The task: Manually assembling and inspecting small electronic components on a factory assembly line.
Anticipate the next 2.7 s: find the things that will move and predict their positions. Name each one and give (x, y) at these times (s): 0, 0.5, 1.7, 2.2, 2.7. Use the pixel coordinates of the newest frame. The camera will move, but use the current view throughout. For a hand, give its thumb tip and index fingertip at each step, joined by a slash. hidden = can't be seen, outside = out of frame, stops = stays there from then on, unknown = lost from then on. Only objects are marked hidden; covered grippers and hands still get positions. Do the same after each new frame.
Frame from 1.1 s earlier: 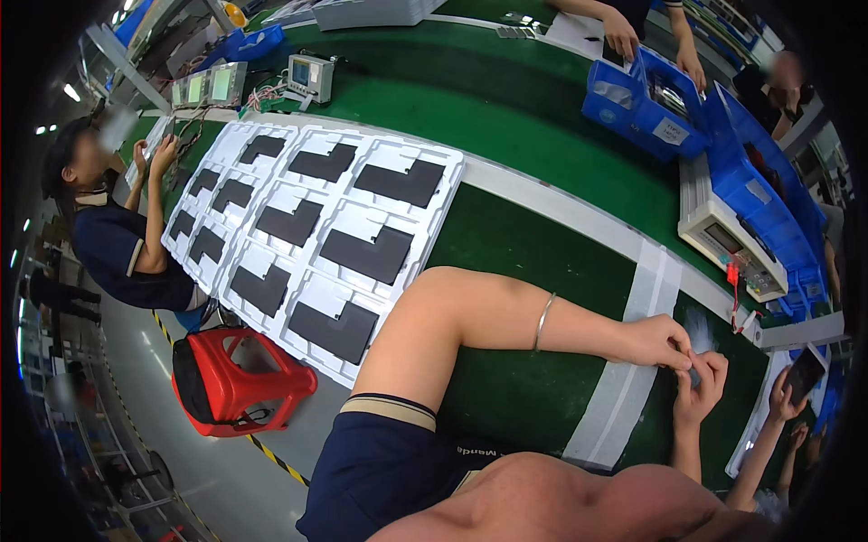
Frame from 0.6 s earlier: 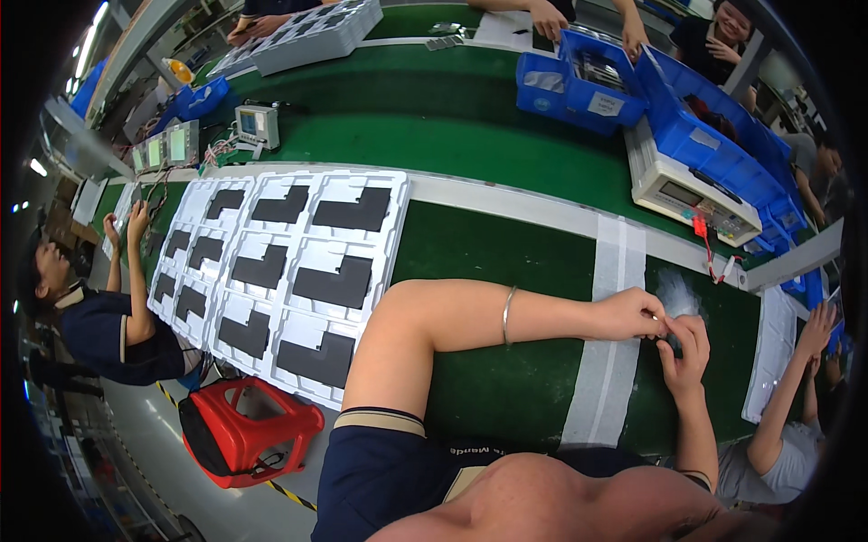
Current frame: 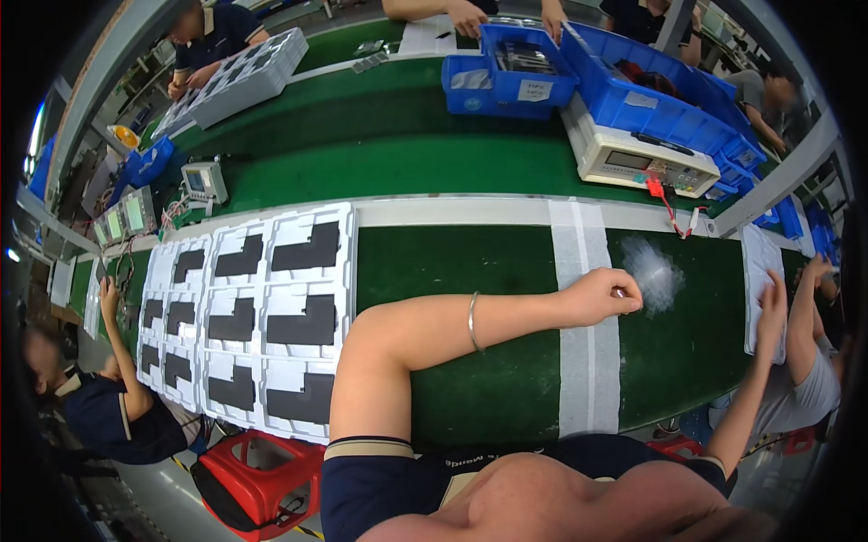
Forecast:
left hand: (637, 307)/(633, 308) (626, 290)/(623, 294) (623, 283)/(625, 299) (626, 293)/(626, 301) (624, 297)/(621, 303)
right hand: (767, 286)/(770, 277) (623, 296)/(629, 278) (635, 302)/(641, 289) stops

